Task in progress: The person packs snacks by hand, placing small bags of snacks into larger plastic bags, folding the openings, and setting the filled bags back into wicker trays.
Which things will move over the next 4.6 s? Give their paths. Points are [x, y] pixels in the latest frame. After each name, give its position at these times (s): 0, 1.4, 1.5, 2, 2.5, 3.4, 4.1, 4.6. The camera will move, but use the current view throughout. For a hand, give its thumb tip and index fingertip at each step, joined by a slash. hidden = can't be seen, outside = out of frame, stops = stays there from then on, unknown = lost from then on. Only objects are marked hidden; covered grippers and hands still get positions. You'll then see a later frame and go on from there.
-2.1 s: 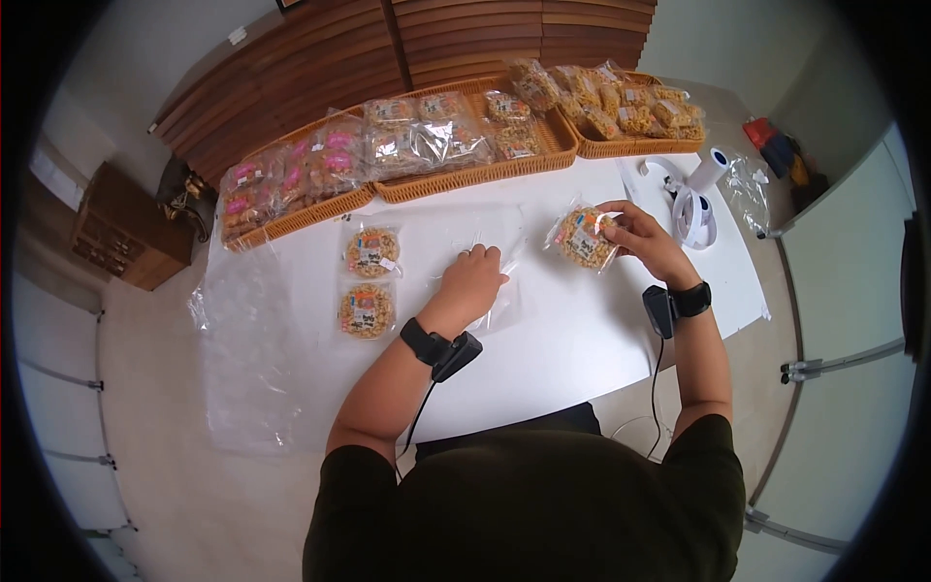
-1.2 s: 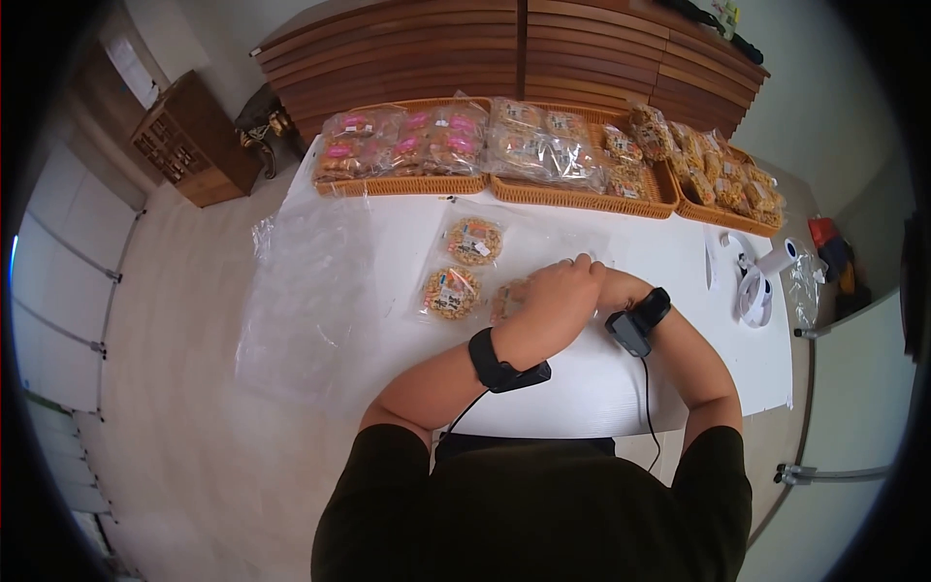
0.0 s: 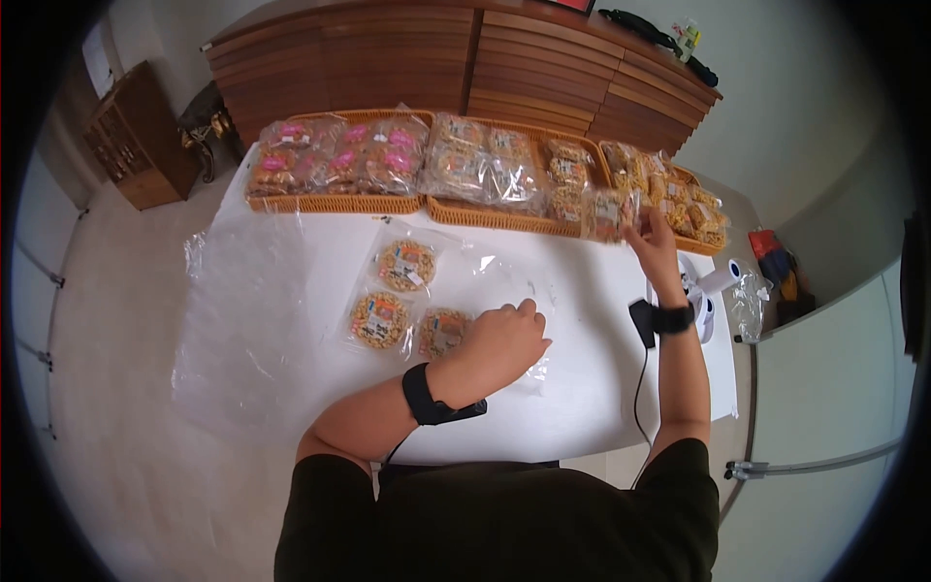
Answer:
large clear plastic bag: [444, 303] [433, 305] [435, 304] [444, 295] [442, 306] [459, 309] [471, 314] [460, 314]
round wrapped snack: [607, 215] [494, 279] [497, 280] [513, 278] [482, 288] [478, 282] [460, 288] [460, 288]
round wrapped snack: [569, 204] [569, 204] [569, 204] [569, 204] [569, 204] [567, 200] [610, 295] [600, 305]
left hand: [533, 340]/[524, 334] [519, 338]/[522, 328] [521, 340]/[524, 330] [525, 341]/[530, 327] [533, 352]/[534, 341] [481, 288]/[481, 279] [547, 372]/[528, 354] [524, 358]/[523, 353]
right hand: [622, 228]/[629, 217] [521, 304]/[520, 301] [524, 308]/[524, 301] [524, 322]/[530, 311] [510, 319]/[508, 312] [557, 211]/[578, 203] [628, 320]/[623, 298] [601, 311]/[615, 294]

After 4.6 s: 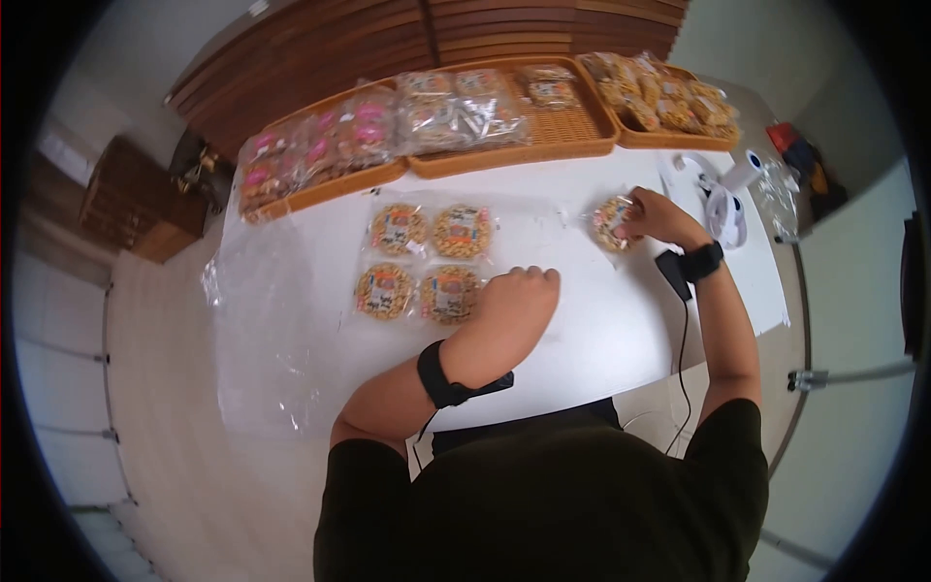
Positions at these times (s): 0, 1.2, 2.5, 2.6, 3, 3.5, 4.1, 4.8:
large clear plastic bag: [458, 265] [418, 281] [428, 260] [428, 264] [431, 273] [432, 276] [414, 276] [417, 270]
round wrapped snack: [614, 223] [443, 303] [410, 299] stops
round wrapped snack: [550, 90] [550, 90] [549, 86] [546, 84] [562, 78] [543, 252] [459, 241] [418, 233]
left hand: [537, 297]/[534, 291] [541, 310]/[545, 283] [506, 275]/[502, 239] [526, 291]/[524, 255] [550, 318]/[529, 299] [526, 301]/[530, 292] [532, 305]/[533, 294] [500, 271]/[501, 252]
right hand: [617, 229]/[629, 208] [488, 288]/[467, 268] [544, 60]/[583, 55] [539, 66]/[579, 56] [567, 78]/[568, 74] [557, 251]/[546, 247] [478, 241]/[478, 237] [451, 244]/[451, 215]

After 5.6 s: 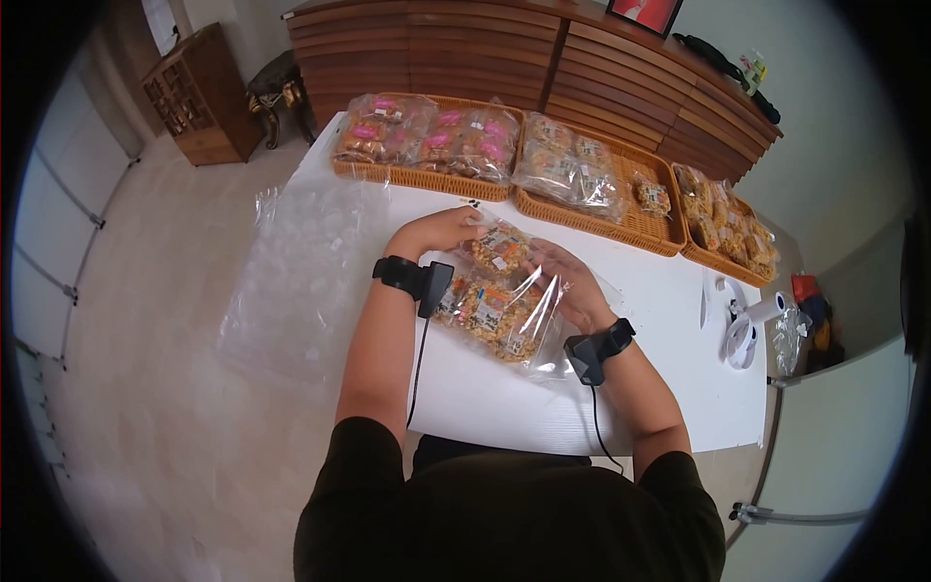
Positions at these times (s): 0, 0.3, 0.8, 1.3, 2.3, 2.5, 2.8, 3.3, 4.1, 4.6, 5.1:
large clear plastic bag: [505, 291] [509, 299] [515, 301] [514, 306] [524, 309] [530, 313] [549, 322] [554, 319] [539, 312] [519, 314] [532, 313]
round wrapped snack: [502, 250] [508, 254] [519, 265] [514, 262] [508, 254] stops
round wrapped snack: [652, 198] [652, 198] [652, 198] [652, 198] [652, 198] [652, 198] [652, 198] [647, 188] [627, 357] [553, 307] [566, 297]
left hand: [484, 231]/[479, 223] [479, 232]/[469, 235] [474, 232]/[464, 236] [473, 235]/[468, 240] [499, 261]/[485, 230] [483, 250]/[474, 216] [512, 266]/[496, 244] [533, 277]/[528, 258] [604, 400]/[596, 384] [578, 399]/[583, 393] [569, 396]/[594, 328]
right hand: [540, 257]/[530, 244] [545, 265]/[543, 266] [544, 309]/[545, 315] [536, 315]/[540, 307] [535, 330]/[537, 285] [570, 357]/[558, 314] [662, 223]/[666, 225] [638, 199]/[660, 181] [626, 389]/[623, 339] [554, 344]/[561, 291] [630, 368]/[626, 331]

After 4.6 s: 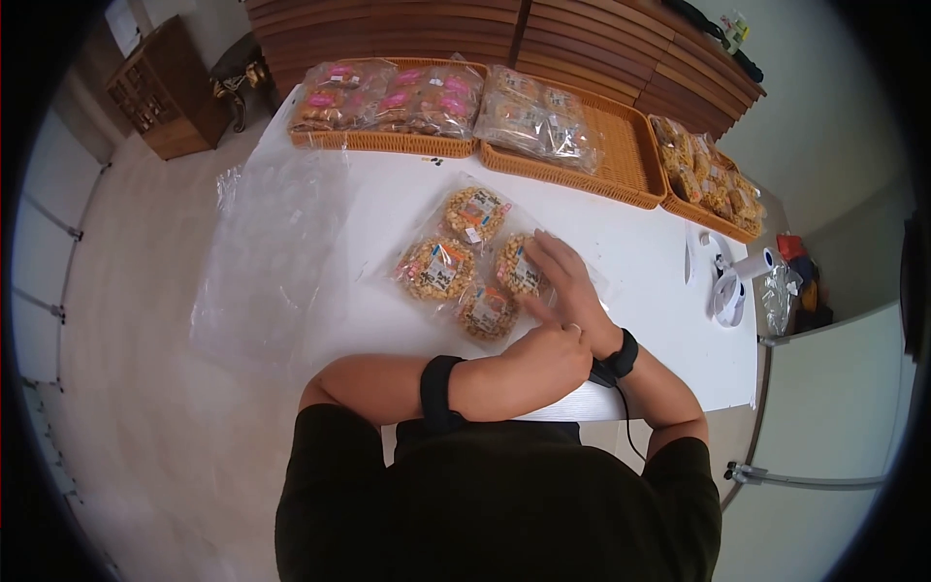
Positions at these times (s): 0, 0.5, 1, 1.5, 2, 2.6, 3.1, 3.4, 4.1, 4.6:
large clear plastic bag: [487, 274] [500, 272] [519, 267] [557, 264] [547, 265] [549, 255] [544, 251] [539, 251] [550, 246] [547, 242]
round wrapped snack: [524, 265] [536, 253] [551, 260] hidden hidden hidden hidden hidden hidden hidden
left hand: [556, 362]/[560, 356] [545, 360]/[568, 285] [527, 364]/[546, 316] [517, 356]/[546, 325] [464, 315]/[500, 314] [481, 307]/[475, 305] [481, 262]/[475, 268] [472, 260]/[470, 268] [564, 323]/[595, 308] [564, 314]/[598, 273]
right hand: [526, 304]/[530, 247] [611, 327]/[605, 287] [623, 307]/[627, 307] [637, 323]/[618, 309] [610, 338]/[608, 334] [616, 327]/[607, 321] [614, 279]/[605, 297] [615, 269]/[608, 291] [606, 263]/[594, 284] [613, 272]/[609, 263]

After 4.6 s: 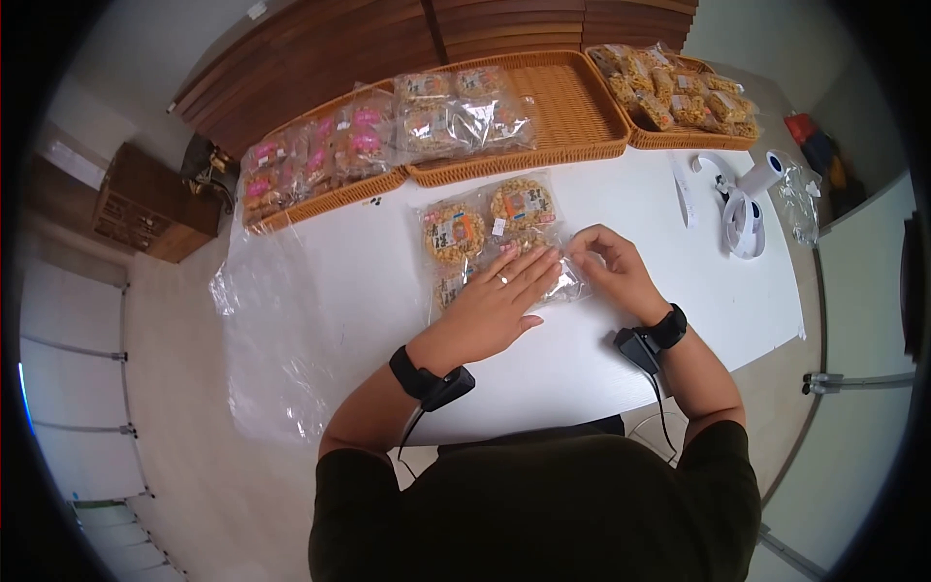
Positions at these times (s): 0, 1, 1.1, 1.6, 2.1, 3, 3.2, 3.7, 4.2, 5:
large clear plastic bag: [498, 247] [498, 246] [498, 243] [499, 245] [511, 233] [560, 84] [562, 88] [560, 95] [550, 100] [564, 100]
left hand: [536, 320]/[557, 266] [491, 260]/[473, 208] [460, 240]/[434, 201] [463, 254]/[430, 240] [458, 235]/[444, 207] [505, 72]/[509, 80] [516, 78]/[512, 87] [490, 83]/[477, 68] [429, 119]/[407, 98] [485, 193]/[479, 163]
right hand: [577, 258]/[570, 249] [550, 303]/[529, 251] [554, 305]/[531, 254] [560, 252]/[575, 239] [587, 249]/[580, 223] [608, 78]/[607, 84] [609, 83]/[617, 79] [603, 85]/[613, 67] [594, 88]/[600, 80] [658, 235]/[655, 209]

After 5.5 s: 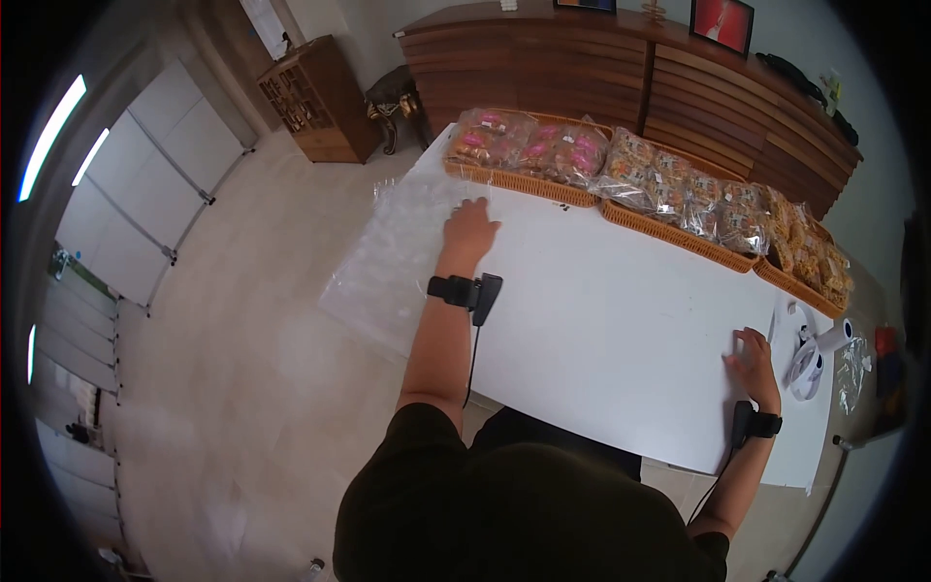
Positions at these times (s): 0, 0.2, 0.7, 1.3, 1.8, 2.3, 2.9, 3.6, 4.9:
large clear plastic bag: [393, 262] [402, 258] [399, 258] [558, 267] [609, 304] [611, 313] stops
square wrapped yellow snack: hidden hidden hidden hidden [784, 251] [784, 251] [796, 254] [801, 262] [757, 288]
left hand: [502, 228]/[484, 206] [456, 242]/[426, 226] [435, 222]/[425, 222] [570, 226]/[562, 227] [600, 299]/[614, 266] [590, 322]/[600, 272] [693, 283]/[694, 243] [692, 279]/[690, 256] [652, 321]/[647, 316]
right hand: [730, 363]/[738, 334] [729, 362]/[738, 334] [732, 358]/[739, 334] [680, 340]/[679, 302] [696, 300]/[682, 297] [659, 349]/[656, 321] [780, 266]/[792, 250] [805, 276]/[794, 270] [766, 299]/[762, 289]

